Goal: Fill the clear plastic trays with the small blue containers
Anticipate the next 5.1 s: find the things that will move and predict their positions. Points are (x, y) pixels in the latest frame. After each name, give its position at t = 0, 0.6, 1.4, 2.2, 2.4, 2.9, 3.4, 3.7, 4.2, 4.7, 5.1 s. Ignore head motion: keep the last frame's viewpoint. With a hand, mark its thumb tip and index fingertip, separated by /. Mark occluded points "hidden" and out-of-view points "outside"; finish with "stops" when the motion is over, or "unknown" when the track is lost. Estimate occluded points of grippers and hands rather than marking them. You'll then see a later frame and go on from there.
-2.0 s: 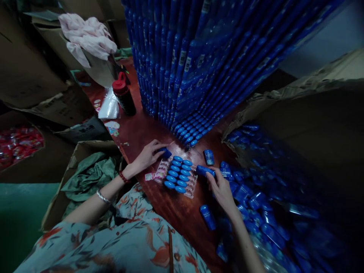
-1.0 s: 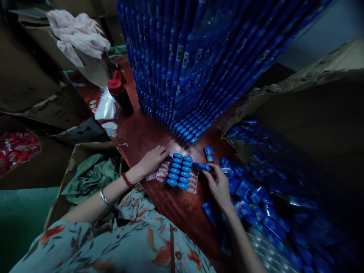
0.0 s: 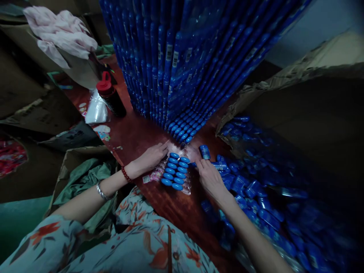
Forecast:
small blue container: (208, 210) (208, 210) (187, 214) (161, 164) (161, 163) (161, 159) stops
small blue container: (205, 152) (205, 152) (209, 176) (200, 171) (197, 170) (191, 167) stops
small blue container: hidden hidden hidden hidden hidden hidden hidden (219, 186) (161, 186) (158, 166) (161, 165)
small blue container: hidden hidden hidden hidden hidden hidden (226, 160) (236, 173) (193, 175) (189, 172) (190, 171)
left hand: (163, 153)/(169, 152) (171, 161)/(178, 155) (178, 209)/(188, 207) (157, 166)/(162, 163) (161, 169)/(164, 168) (171, 176)/(183, 170) (218, 172)/(219, 163) (205, 198)/(215, 190) (158, 192)/(164, 181) (152, 170)/(158, 166) (157, 169)/(162, 168)
right hand: (200, 167)/(193, 161) (213, 156)/(210, 150) (212, 173)/(212, 166) (196, 174)/(189, 172) (195, 174)/(188, 171) (220, 170)/(213, 160) (225, 162)/(225, 154) (233, 172)/(234, 167) (198, 180)/(190, 174) (194, 175)/(187, 169) (194, 177)/(186, 167)

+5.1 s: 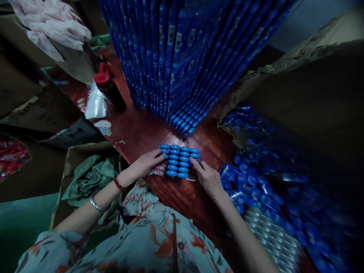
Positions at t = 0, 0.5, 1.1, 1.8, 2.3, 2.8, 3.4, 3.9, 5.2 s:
small blue container: hidden hidden hidden (166, 175) (160, 160) (162, 161) (165, 157) stops
small blue container: hidden hidden (225, 170) (219, 171) (193, 166) (191, 167) (195, 166) stops
small blue container: hidden hidden hidden hidden hidden hidden hidden (227, 198) (150, 166)
small blue container: hidden hidden hidden hidden hidden hidden (226, 172) (254, 181) (197, 174)
left hand: (161, 161)/(166, 159) (161, 159)/(166, 157) (217, 192)/(221, 187) (160, 180)/(163, 175) (153, 165)/(161, 158) (158, 166)/(164, 163) (181, 194)/(191, 193) (221, 206)/(225, 201) (148, 167)/(147, 164)
right hand: (197, 167)/(189, 158) (195, 168)/(189, 157) (223, 163)/(225, 161) (216, 173)/(214, 162) (201, 173)/(192, 168) (196, 170)/(190, 171) (224, 174)/(227, 169) (242, 178)/(243, 179) (200, 179)/(199, 173)

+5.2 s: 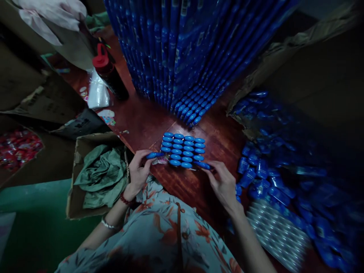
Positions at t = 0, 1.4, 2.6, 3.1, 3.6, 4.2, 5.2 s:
small blue container: (154, 155) (169, 150) stops
small blue container: (202, 165) (201, 155) stops
small blue container: hidden hidden (174, 177) (165, 160) (167, 155) (166, 155) (163, 151)
small blue container: hidden hidden (204, 177) (196, 184) (195, 184) (198, 160) (196, 157)
left hand: (152, 157)/(151, 154) (163, 159)/(170, 149) (172, 177)/(176, 173) (160, 163)/(166, 159) (161, 158)/(167, 158) (164, 161)/(168, 161) (159, 150)/(159, 133)
right hand: (206, 170)/(205, 164) (198, 168)/(202, 151) (207, 180)/(206, 176) (197, 182)/(200, 174) (197, 187)/(195, 179) (204, 164)/(197, 162) (199, 153)/(211, 132)

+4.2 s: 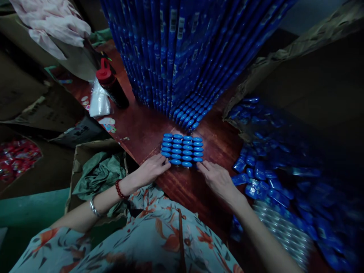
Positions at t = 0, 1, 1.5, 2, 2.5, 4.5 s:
clear plastic tray of blue containers: (182, 151) (182, 151) (181, 148) (193, 120) (198, 99) (198, 99)
left hand: (164, 166)/(168, 166) (160, 156)/(160, 139) (161, 141)/(158, 133) (177, 135)/(168, 124) (203, 132)/(186, 117) (195, 178)/(196, 162)
right hand: (203, 168)/(197, 166) (198, 158)/(209, 138) (203, 150)/(212, 136) (234, 104)/(224, 96) (222, 123)/(222, 115) (247, 216)/(249, 226)

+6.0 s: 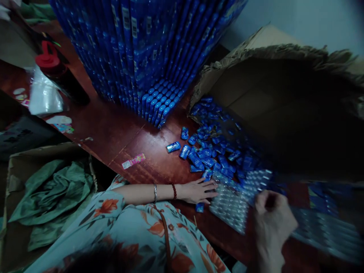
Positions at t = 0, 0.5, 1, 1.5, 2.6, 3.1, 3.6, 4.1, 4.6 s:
clear plastic tray: (255, 186) (158, 165) (160, 165) (151, 167) (158, 164) (158, 158) stops
small blue container: (173, 147) (173, 147) (173, 147) (182, 141) (160, 144) stops
small blue container: hidden hidden hidden hidden hidden (192, 140) (177, 144) (164, 147) (163, 147)
left hand: (210, 204)/(218, 195) (136, 176)/(138, 184) (170, 187)/(171, 166) (155, 163)/(156, 153) (157, 171)/(154, 159) (158, 166)/(154, 155) stops
right hand: (262, 191)/(259, 193) (150, 186)/(152, 187) (177, 148)/(173, 142) (184, 143)/(182, 139) (170, 150)/(168, 143) (190, 136)/(190, 134) (179, 146)/(179, 142) (172, 150)/(168, 149) (167, 150)/(167, 149)

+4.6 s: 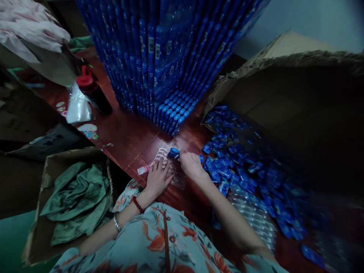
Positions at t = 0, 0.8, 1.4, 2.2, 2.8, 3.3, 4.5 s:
small blue container: (177, 155) (185, 154) stops
small blue container: (200, 159) (200, 159) (211, 160) (172, 156) stops
small blue container: (208, 149) (208, 150) (221, 151) (182, 158) stops
small blue container: hidden hidden hidden hidden hidden (214, 169) (180, 162)
left hand: (172, 174)/(169, 161) (179, 175)/(182, 168) (202, 168)/(209, 166) (164, 159)/(172, 153) (170, 160)/(176, 162) (175, 172)/(184, 165) (163, 164)/(158, 149)
right hand: (181, 158)/(181, 157) (210, 148)/(202, 143) (218, 151)/(218, 147) (189, 163)/(183, 161) (183, 160)/(176, 157) (211, 170)/(211, 164) (183, 166)/(176, 161)

